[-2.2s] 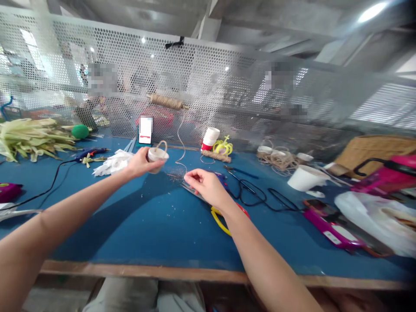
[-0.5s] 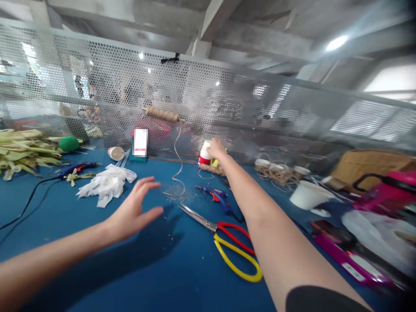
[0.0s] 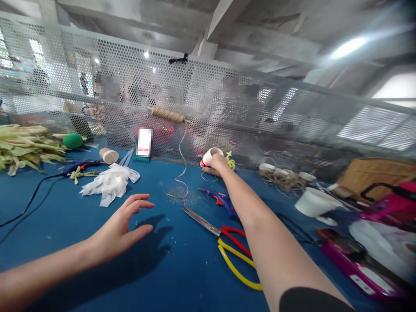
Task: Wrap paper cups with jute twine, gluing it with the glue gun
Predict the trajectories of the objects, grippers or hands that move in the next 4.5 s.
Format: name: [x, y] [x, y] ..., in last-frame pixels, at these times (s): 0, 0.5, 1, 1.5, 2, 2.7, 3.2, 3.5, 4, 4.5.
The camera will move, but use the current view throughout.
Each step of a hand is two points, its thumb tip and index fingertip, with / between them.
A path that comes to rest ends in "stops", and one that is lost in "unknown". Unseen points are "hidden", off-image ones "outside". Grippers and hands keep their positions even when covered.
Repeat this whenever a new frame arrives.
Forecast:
stack of paper cups: [209, 158] [227, 162] [230, 177] stops
white printed paper cup: hidden hidden hidden [235, 163] [185, 208] [157, 212] [156, 212] [159, 217] [157, 214] [155, 209]
blue glue gun: [220, 199] [220, 199] [220, 199] [220, 199] [220, 199] [220, 199] [218, 201] [218, 186] [200, 214] [196, 224]
left hand: [149, 224]/[155, 207] [149, 230]/[154, 217] [151, 241]/[157, 227] [155, 243]/[158, 231] [179, 239]/[183, 185] [162, 208]/[163, 195] [162, 208]/[156, 195] [161, 210]/[159, 200] [161, 207]/[153, 208] [158, 200]/[149, 204]
right hand: [206, 163]/[211, 160] [228, 164]/[230, 161] [241, 169]/[238, 172] [240, 164]/[241, 164] [193, 196]/[194, 200] [170, 198]/[169, 193] [223, 209]/[226, 209] [224, 199]/[222, 196] [194, 231]/[192, 232] [187, 234]/[195, 239]

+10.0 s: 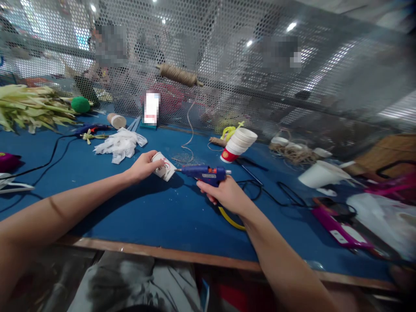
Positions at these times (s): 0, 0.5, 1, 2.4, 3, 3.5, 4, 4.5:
blue glue gun: [207, 174] [211, 171] [209, 175] [219, 167] [215, 173] [221, 168] [227, 166] [225, 168]
right hand: [196, 183]/[204, 191] [199, 180]/[207, 192] [197, 184]/[203, 194] [207, 176]/[208, 186] [202, 182]/[208, 192] [208, 177]/[209, 184] [213, 176]/[217, 185] [211, 178]/[217, 187]

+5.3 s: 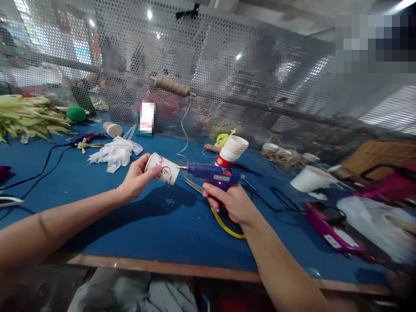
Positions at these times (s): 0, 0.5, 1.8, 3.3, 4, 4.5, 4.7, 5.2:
white printed paper cup: [164, 170] [163, 170] [163, 169] [162, 183] [162, 182] [163, 183] [167, 182] [167, 182]
left hand: [162, 166]/[159, 165] [162, 164]/[159, 164] [162, 165]/[158, 165] [166, 171]/[163, 175] [167, 170]/[166, 171] [164, 173]/[162, 174] [164, 175]/[163, 175] [168, 180]/[164, 179]
right hand: [204, 184]/[204, 194] [201, 188]/[203, 196] [203, 184]/[205, 193] [175, 172]/[175, 168] [177, 187]/[177, 189] stops

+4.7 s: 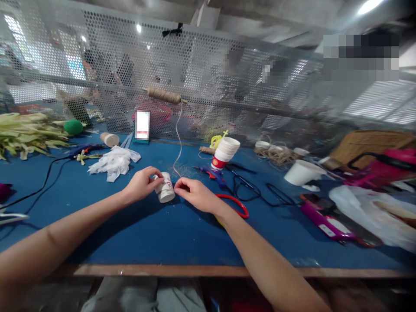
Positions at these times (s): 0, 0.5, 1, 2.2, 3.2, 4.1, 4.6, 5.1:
left hand: [162, 180]/[161, 180] [166, 185]/[162, 184] [163, 189]/[163, 184] [164, 193]/[164, 184] [164, 195]/[164, 185] stops
right hand: [174, 190]/[174, 192] [174, 192]/[173, 195] [174, 193]/[174, 195] [174, 194]/[174, 197] [176, 196]/[177, 195] [209, 162]/[208, 158] [207, 171]/[206, 172] [215, 168]/[215, 167]

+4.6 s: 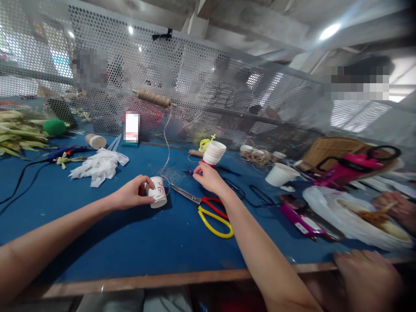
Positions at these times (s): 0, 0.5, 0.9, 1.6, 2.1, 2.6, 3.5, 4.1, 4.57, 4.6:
white printed paper cup: [157, 192] [157, 192] [157, 192] [157, 188] [157, 187] [157, 183] [156, 182] [155, 190] stops
right hand: [196, 174]/[195, 175] [204, 170]/[204, 170] [187, 175]/[189, 179] [164, 188]/[169, 193] [164, 188]/[169, 190] [167, 185]/[170, 178] [166, 185]/[168, 183] [207, 161]/[215, 156] stops

